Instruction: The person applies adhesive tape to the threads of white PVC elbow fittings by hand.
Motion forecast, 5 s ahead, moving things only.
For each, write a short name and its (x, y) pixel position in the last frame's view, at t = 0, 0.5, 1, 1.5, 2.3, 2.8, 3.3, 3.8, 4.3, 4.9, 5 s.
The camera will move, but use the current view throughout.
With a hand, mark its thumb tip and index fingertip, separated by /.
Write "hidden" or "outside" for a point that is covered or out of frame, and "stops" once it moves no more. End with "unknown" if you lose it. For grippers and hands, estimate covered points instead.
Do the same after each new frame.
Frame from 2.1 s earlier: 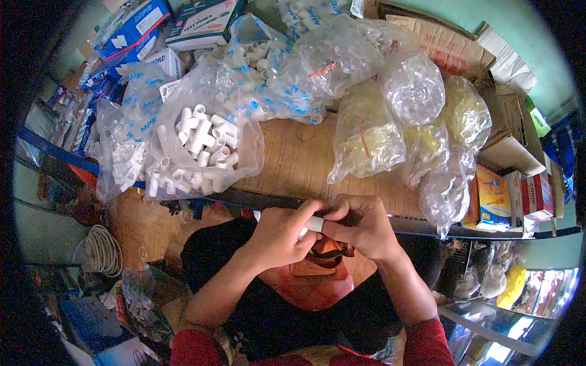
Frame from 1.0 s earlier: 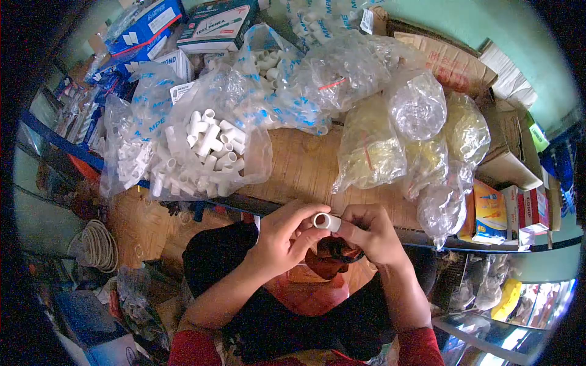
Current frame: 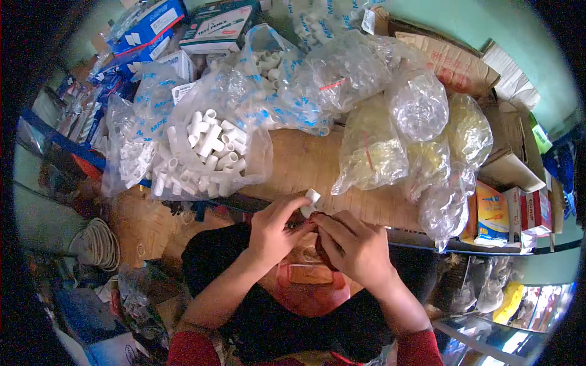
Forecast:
white PVC elbow fitting: (309, 201) (307, 202) (285, 181) (271, 59) hidden hidden hidden hidden hidden hidden hidden
white PVC elbow fitting: hidden hidden hidden hidden hidden (302, 75) (338, 190) (324, 198) stops
orange and black cloth: (324, 243) (314, 231) (338, 244) (345, 247) (341, 238) (364, 234) (377, 228) (350, 233) (341, 238) stops
left hand: (312, 220)/(309, 198) (312, 218)/(308, 198) (290, 192)/(283, 177) (268, 66)/(264, 50) (264, 73)/(265, 61) (302, 101)/(300, 68) (341, 204)/(335, 177) (329, 206)/(323, 185) (328, 211)/(330, 192) (325, 212)/(324, 195) (323, 209)/(321, 191)
right hand: (326, 235)/(322, 217) (319, 241)/(321, 210) (339, 230)/(339, 220) (344, 233)/(343, 220) (342, 233)/(342, 220) (359, 216)/(359, 199) (374, 208)/(383, 191) (341, 217)/(346, 199) (347, 213)/(352, 208) (343, 214)/(349, 205) (340, 216)/(345, 205)

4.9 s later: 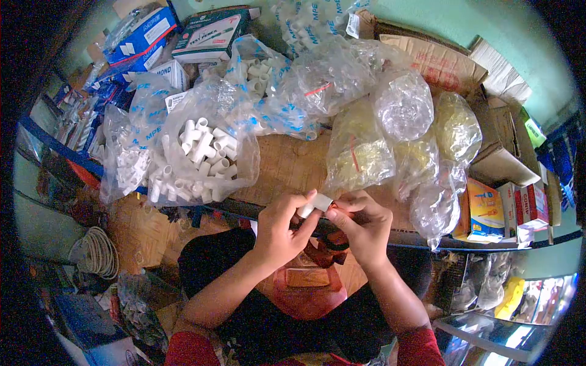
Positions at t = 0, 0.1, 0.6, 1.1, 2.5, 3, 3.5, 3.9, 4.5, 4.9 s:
white PVC elbow fitting: (315, 202) (311, 201) (317, 204) (313, 194) (322, 204) (304, 210) (300, 212) (305, 217) (301, 211) (300, 218)
orange and black cloth: (331, 241) (330, 241) (324, 241) (323, 240) (319, 239) (322, 244) (312, 244) (314, 246) (324, 234) (324, 241)
left hand: (313, 213)/(311, 196) (311, 211)/(308, 193) (319, 213)/(318, 195) (308, 205)/(307, 181) (322, 220)/(322, 194) (320, 213)/(301, 202) (319, 219)/(295, 205) (323, 228)/(298, 213) (314, 214)/(296, 202) (314, 216)/(301, 211)
right hand: (330, 215)/(336, 206) (328, 217)/(331, 205) (330, 212)/(335, 205) (330, 215)/(330, 205) (336, 211)/(331, 201) (322, 221)/(324, 217) (320, 222)/(322, 214) (322, 224)/(322, 218) (331, 225)/(333, 209) (319, 230)/(320, 220)

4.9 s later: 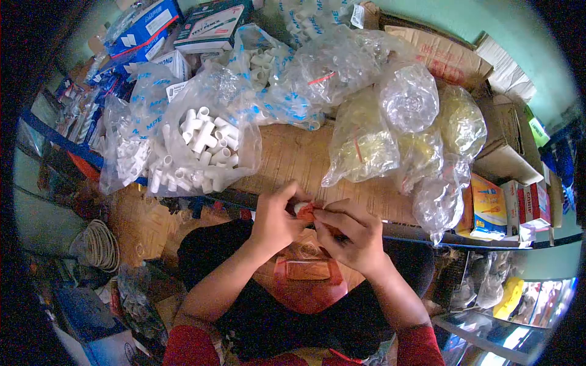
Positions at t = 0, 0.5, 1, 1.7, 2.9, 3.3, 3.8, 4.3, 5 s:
white PVC elbow fitting: (301, 209) (310, 217) (310, 223) (309, 211) (301, 210) (304, 212) (306, 213) (308, 213) (307, 218)
orange and black cloth: (326, 232) (336, 235) (337, 237) (327, 238) (321, 238) (318, 239) stops
left hand: (316, 207)/(303, 202) (316, 211)/(302, 211) (318, 222)/(302, 216) (326, 223)/(323, 215) (318, 227)/(296, 206) (320, 227)/(298, 210) (322, 232)/(300, 207) (319, 226)/(306, 212) (319, 228)/(302, 216)
right hand: (321, 221)/(322, 211) (329, 215)/(329, 207) (326, 228)/(325, 204) (335, 207)/(336, 198) (321, 219)/(321, 206) (322, 218)/(321, 213) (324, 212)/(321, 212) (330, 215)/(328, 209) (321, 224)/(315, 208)

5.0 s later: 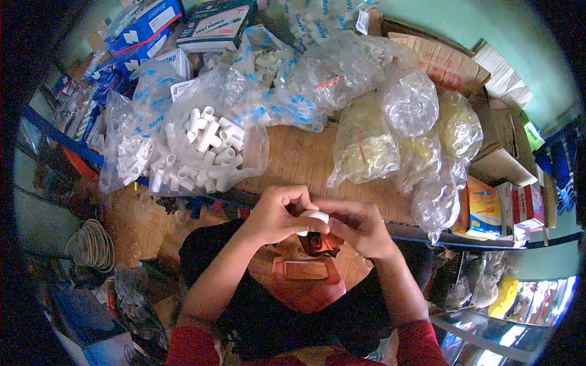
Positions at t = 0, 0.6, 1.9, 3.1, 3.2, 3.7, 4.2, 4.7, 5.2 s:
white PVC elbow fitting: (313, 218) (328, 198) (323, 198) (324, 206) (325, 209) (319, 209) (326, 242) (307, 192) hidden
orange and black cloth: (321, 241) (327, 238) (339, 235) (332, 237) (334, 238) (335, 238) (351, 259) (377, 248) (374, 238)
left hand: (325, 227)/(308, 216) (325, 206)/(327, 184) (317, 207)/(330, 184) (323, 216)/(328, 191) (323, 218)/(326, 192) (325, 220)/(325, 199) (331, 256)/(337, 242) (302, 203)/(313, 182) (254, 65)/(261, 46)
right hand: (327, 223)/(321, 208) (342, 206)/(333, 196) (335, 210)/(334, 198) (339, 209)/(341, 196) (338, 213)/(342, 202) (338, 215)/(340, 205) (344, 251)/(346, 239) (390, 232)/(388, 221) (377, 206)/(380, 203)

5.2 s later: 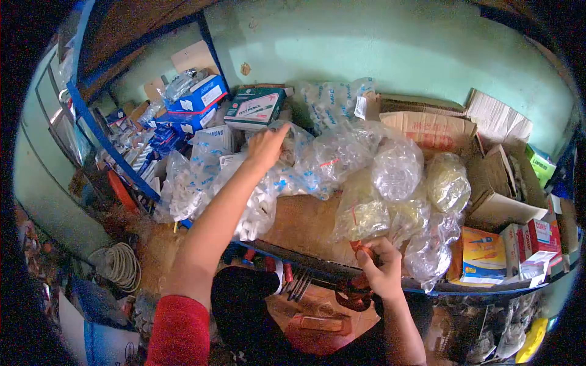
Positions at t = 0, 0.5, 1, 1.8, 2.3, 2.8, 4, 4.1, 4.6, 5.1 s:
white PVC elbow fitting: hidden hidden (300, 207) (313, 238) (320, 252) (325, 254) (323, 251) (325, 254) (321, 246) (321, 250)
orange and black cloth: (357, 279) (357, 282) (354, 277) (332, 269) (332, 269) (329, 275) (330, 272) (332, 275) (325, 271) (327, 274)
left hand: (280, 148)/(285, 134) (282, 176)/(286, 170) (288, 203)/(308, 207) (324, 260)/(326, 243) (322, 254)/(322, 243) (324, 259)/(322, 247) (326, 260)/(328, 245) (328, 262)/(330, 247) (322, 251)/(324, 237) (323, 258)/(327, 245)
right hand: (360, 254)/(363, 252) (354, 257)/(358, 255) (358, 249)/(363, 239) (336, 258)/(340, 252) (334, 256)/(335, 251) (338, 253)/(339, 254) (339, 256)/(339, 252) (339, 256)/(342, 254) (335, 254)/(335, 253) (333, 257)/(336, 256)

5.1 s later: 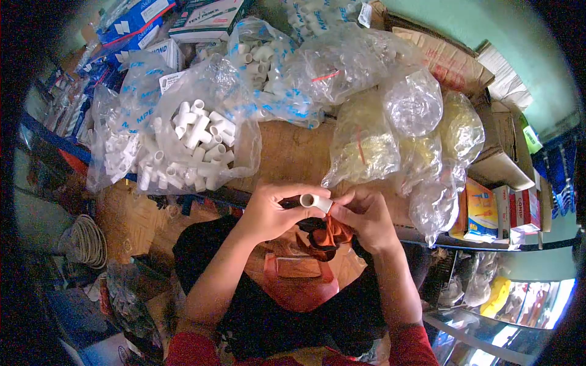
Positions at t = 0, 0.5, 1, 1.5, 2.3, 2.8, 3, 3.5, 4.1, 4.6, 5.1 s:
white PVC elbow fitting: (316, 201) (329, 197) (322, 194) (320, 198) (327, 217) (308, 199) (292, 187) (310, 197) (312, 202) (317, 210) (318, 207)
orange and black cloth: (326, 233) (327, 232) (321, 230) (322, 230) (319, 241) (334, 236) (338, 244) (335, 223) (329, 232) (334, 235) (328, 236)
left hand: (321, 214)/(325, 194) (327, 207)/(333, 184) (320, 205)/(322, 186) (321, 205)/(322, 186) (326, 220)/(332, 202) (307, 199)/(319, 168) (289, 182)/(304, 158) (320, 202)/(320, 190) (317, 200)/(321, 196) (325, 211)/(327, 205) (327, 209)/(327, 201)
right hand: (334, 210)/(335, 208) (344, 197)/(346, 197) (337, 205)/(342, 195) (337, 216)/(339, 211) (332, 225)/(331, 219) (361, 214)/(360, 200) (345, 228)/(339, 210) (330, 221)/(342, 211) (333, 220)/(339, 210) (335, 214)/(344, 208) (333, 214)/(331, 207)

